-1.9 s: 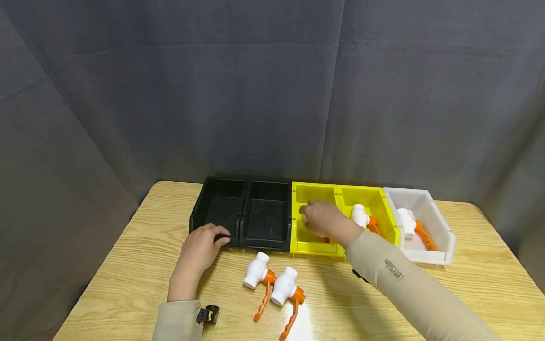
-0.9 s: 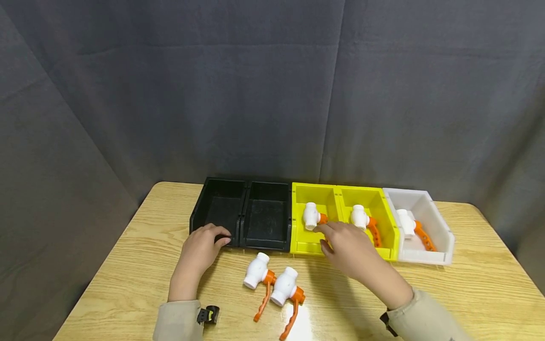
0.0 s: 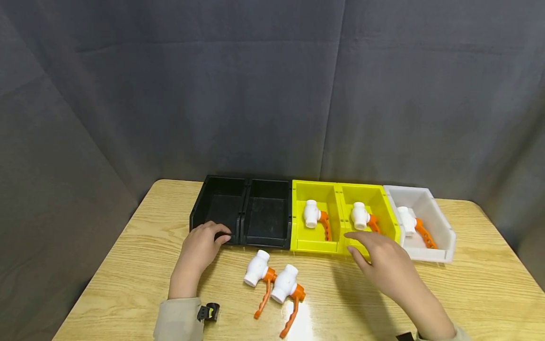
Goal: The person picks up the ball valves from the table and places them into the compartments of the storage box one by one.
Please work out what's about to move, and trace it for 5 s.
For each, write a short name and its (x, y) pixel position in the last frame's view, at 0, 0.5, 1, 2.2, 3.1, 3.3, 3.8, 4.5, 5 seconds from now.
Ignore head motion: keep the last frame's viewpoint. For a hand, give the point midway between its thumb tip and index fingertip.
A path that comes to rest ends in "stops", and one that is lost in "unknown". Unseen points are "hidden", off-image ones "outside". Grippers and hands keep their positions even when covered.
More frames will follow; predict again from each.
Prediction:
left hand: (234, 232) (233, 231) (234, 232) (234, 232) (234, 230) (234, 225) (235, 219) (259, 243) (281, 265)
right hand: (344, 238) (364, 230) (386, 223) (408, 225) (401, 243) stops

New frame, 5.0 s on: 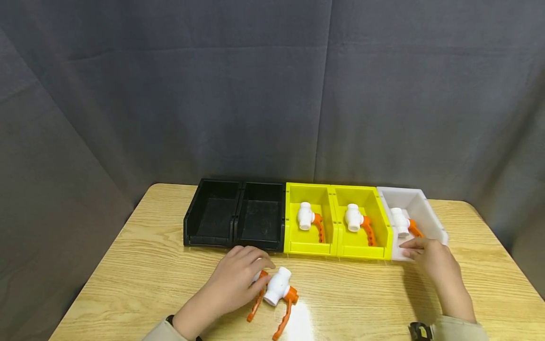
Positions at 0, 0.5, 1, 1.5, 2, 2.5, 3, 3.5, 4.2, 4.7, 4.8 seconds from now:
white ball valve with orange handle: (280, 289) (280, 289) (280, 289) (281, 290) (280, 295) (273, 293) (260, 265) (259, 243) (262, 212) (261, 205) (261, 205)
left hand: (274, 267) (291, 283) (289, 287) (288, 291) (285, 296) (277, 291) (266, 264) (265, 242) (266, 212) (265, 206) (265, 206)

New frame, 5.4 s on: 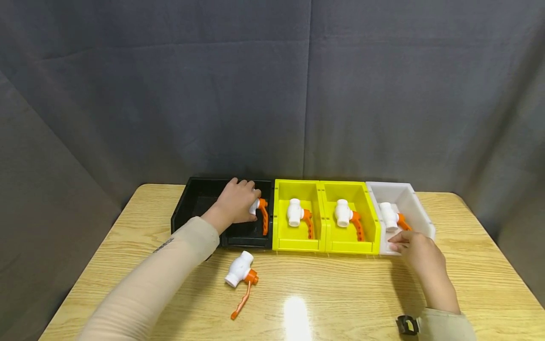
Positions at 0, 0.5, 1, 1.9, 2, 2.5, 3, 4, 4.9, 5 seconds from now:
left hand: (259, 206) (260, 212) (259, 214) (262, 212) (262, 211) (263, 218) (261, 232) (257, 255) (251, 272) (251, 272)

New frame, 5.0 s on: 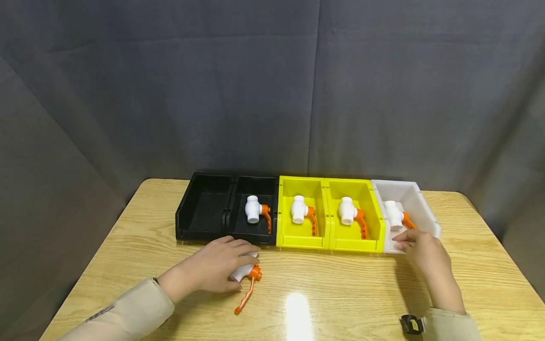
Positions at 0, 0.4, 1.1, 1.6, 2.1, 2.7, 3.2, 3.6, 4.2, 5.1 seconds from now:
white ball valve with orange handle: (245, 268) (246, 268) (244, 267) (238, 263) (233, 264) (222, 261) (204, 258) (199, 250) (198, 228) (199, 204)
left hand: (254, 268) (254, 269) (252, 267) (246, 263) (241, 264) (229, 261) (214, 258) (209, 251) (208, 228) (209, 203)

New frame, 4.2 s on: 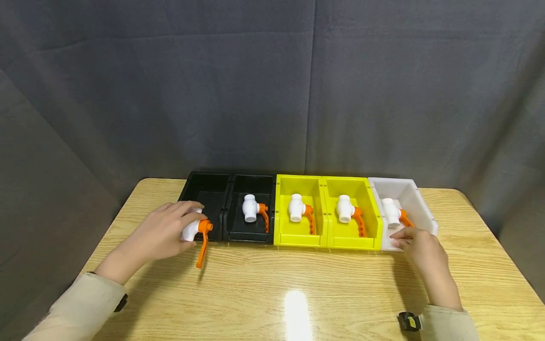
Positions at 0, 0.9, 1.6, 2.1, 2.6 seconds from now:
white ball valve with orange handle: (195, 227) (196, 203) (205, 198) (211, 202) hidden
left hand: (206, 228) (206, 203) (213, 198) (219, 203) unknown

